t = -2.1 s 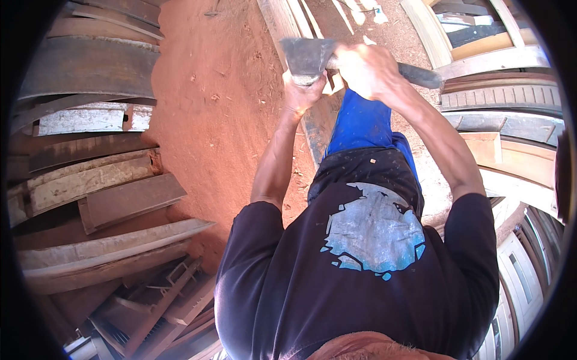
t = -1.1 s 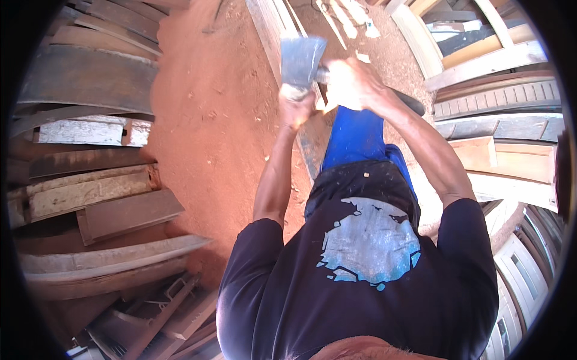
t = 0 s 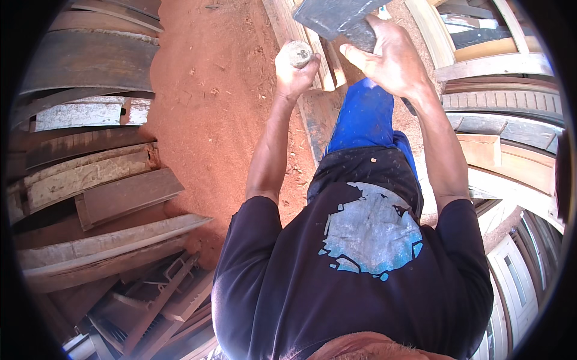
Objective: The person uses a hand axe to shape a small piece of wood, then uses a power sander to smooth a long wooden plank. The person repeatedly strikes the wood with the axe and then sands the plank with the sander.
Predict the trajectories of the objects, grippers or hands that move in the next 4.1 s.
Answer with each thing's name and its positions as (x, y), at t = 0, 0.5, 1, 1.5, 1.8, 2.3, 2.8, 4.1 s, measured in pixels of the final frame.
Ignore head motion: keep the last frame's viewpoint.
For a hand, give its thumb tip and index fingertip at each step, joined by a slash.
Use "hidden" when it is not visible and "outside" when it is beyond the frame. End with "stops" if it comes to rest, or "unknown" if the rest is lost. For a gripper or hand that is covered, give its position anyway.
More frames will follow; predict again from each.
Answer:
hand axe: (356, 29) (358, 27) (330, 28) (328, 13) (344, 58) (380, 121) (411, 126) (384, 105)
wooden-handled chisel: (299, 55) (296, 59) (298, 62) (299, 63) (305, 77) (387, 95) (418, 117) (388, 96)
long wooden plank: (298, 29) (298, 29) (298, 29) (298, 29) (298, 29) (298, 29) (297, 35) (279, 29)
left hand: (318, 55)/(309, 53) (315, 60)/(306, 59) (317, 64)/(307, 61) (319, 65)/(308, 63) (319, 78)/(310, 75) (393, 101)/(389, 86) (319, 74)/(282, 60) (298, 84)/(273, 57)
right hand: (347, 48)/(347, 26) (346, 46)/(350, 25) (338, 53)/(339, 38) (332, 25)/(334, 4) (340, 62)/(342, 53) (374, 74)/(367, 73) (421, 98)/(414, 100) (383, 76)/(379, 80)

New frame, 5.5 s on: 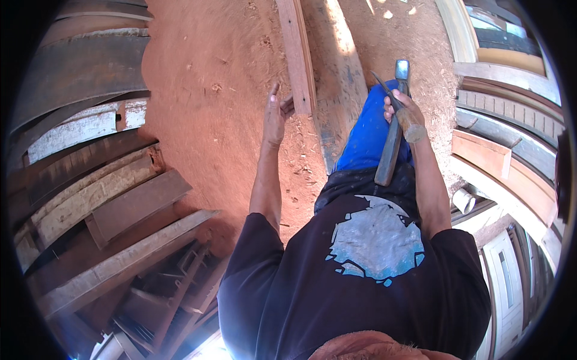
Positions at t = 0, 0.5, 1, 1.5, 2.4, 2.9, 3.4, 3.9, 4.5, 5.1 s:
wooden-handled chisel: (402, 113) (405, 110) (404, 103) (406, 100) (410, 101) (412, 104) (410, 105) (406, 105) (408, 105) (405, 119)
long wooden plank: (296, 54) (290, 64) (292, 66) (298, 63) (299, 60) (301, 61) (289, 57) (319, 55) (332, 62) (330, 161)
left hand: (271, 95)/(276, 84) (263, 105)/(276, 99) (266, 108)/(278, 102) (268, 106)/(281, 98) (266, 86)/(281, 83) (303, 77)/(281, 75) (280, 87)/(277, 79) (315, 102)/(295, 89) (331, 105)/(303, 93) (366, 132)/(354, 104)

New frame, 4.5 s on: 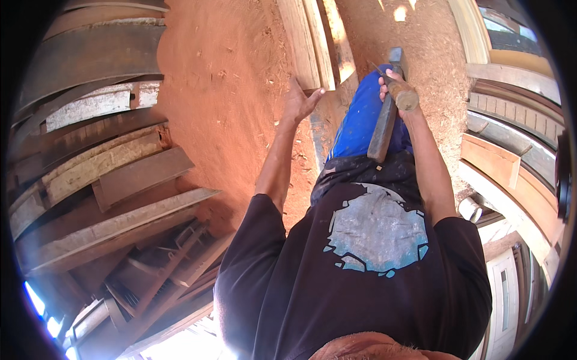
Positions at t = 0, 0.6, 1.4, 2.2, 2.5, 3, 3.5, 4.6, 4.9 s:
hand axe: (388, 110) (386, 118) (411, 106) (416, 122) (409, 105) (308, 27) (326, 43) (404, 76) (441, 100)
wooden-handled chisel: (400, 92) (395, 105) (286, 64) (285, 68) (291, 75) (293, 70) (287, 69) (389, 112) (429, 112)
long wooden plank: (307, 43) (245, 105) stops
left hand: (324, 91)/(298, 79) (352, 115)/(336, 85) (310, 65)/(299, 63) (306, 69)/(298, 67) (312, 79)/(303, 71) (312, 74)/(302, 65) (309, 69)/(301, 60) (401, 149)/(418, 142) (338, 79)/(305, 52)
right hand: (387, 71)/(385, 74) (386, 83)/(381, 84) (359, 100)/(364, 86) (353, 124)/(359, 114) (338, 117)/(344, 108) (301, 62)/(314, 54) (326, 80)/(325, 51) (396, 97)/(389, 88) (428, 92)/(429, 90)

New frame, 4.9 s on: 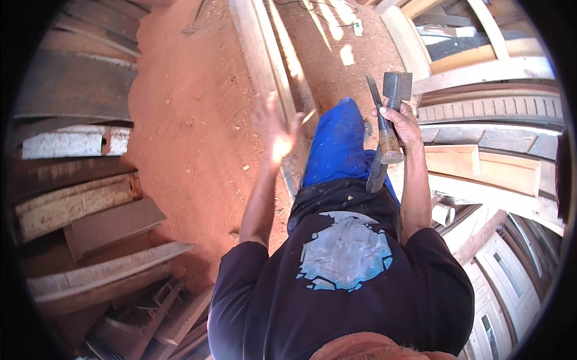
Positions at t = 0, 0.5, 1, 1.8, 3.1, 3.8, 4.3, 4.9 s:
hand axe: (392, 112) (386, 134) (405, 150) (390, 95) outside outside outside outside
wooden-handled chisel: (384, 126) (388, 162) (409, 175) hidden outside outside outside hidden
long wooden plank: (260, 54) (266, 44) (258, 16) outside outside outside stops
left hand: (302, 114)/(272, 93) (273, 110)/(255, 100) (271, 112)/(252, 103) (279, 113)/(257, 106) (256, 25)/(234, 33) outside/(224, 8) outside/(225, 2) outside
right hand: (381, 109)/(381, 108) (383, 145)/(384, 144) (405, 162)/(409, 163) (396, 108)/(397, 107) outside outside outside outside

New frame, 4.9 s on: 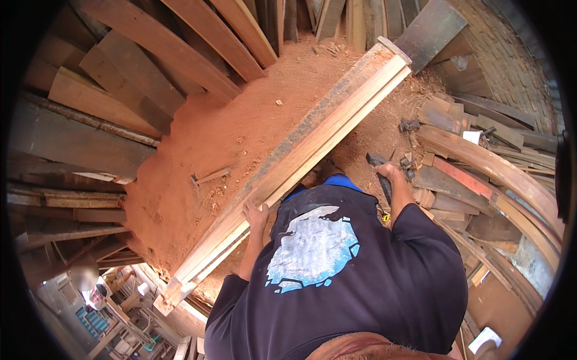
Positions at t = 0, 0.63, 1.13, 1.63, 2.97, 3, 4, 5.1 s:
long wooden plank: (302, 157) (267, 187) (241, 219) (238, 223) (220, 224) (218, 222) (197, 236) (194, 261)
left hand: (266, 205)/(250, 199) (256, 212)/(267, 212) (253, 226)/(261, 229) (246, 223)/(261, 220) (250, 224)/(255, 228) (253, 228)/(257, 232) (260, 294)/(264, 292) (183, 282)/(180, 281)
right hand: (374, 170)/(377, 173) (328, 111)/(328, 99) (270, 189)/(265, 178) (274, 199)/(271, 185) (270, 191)/(261, 182) (270, 190)/(260, 181) (210, 233)/(202, 222) (197, 267)/(188, 254)

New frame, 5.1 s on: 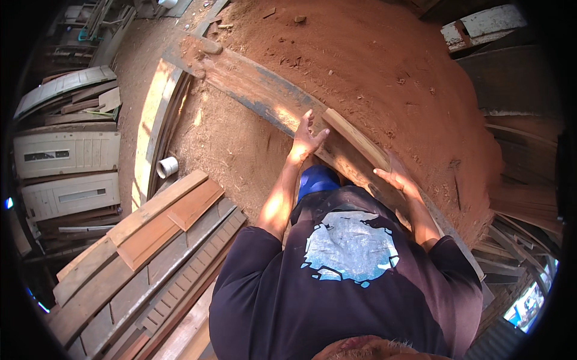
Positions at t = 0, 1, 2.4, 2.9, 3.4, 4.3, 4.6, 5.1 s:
long wooden plank: (383, 166) (389, 167) (382, 181) (385, 184) (421, 210) (412, 217) (412, 218) (426, 226)
left hand: (327, 132)/(311, 112) (327, 132)/(330, 117) (321, 138)/(326, 135) (320, 138)/(324, 136) (328, 147)/(351, 133) (310, 137)/(330, 131) (305, 137)/(324, 131) (330, 141)/(355, 121)
right hand: (377, 174)/(387, 151) (374, 175)/(379, 154) (357, 181)/(371, 159) (355, 183)/(371, 159) (360, 172)/(370, 154) (407, 206)/(398, 212) (399, 205)/(394, 211) (408, 211)/(407, 207)

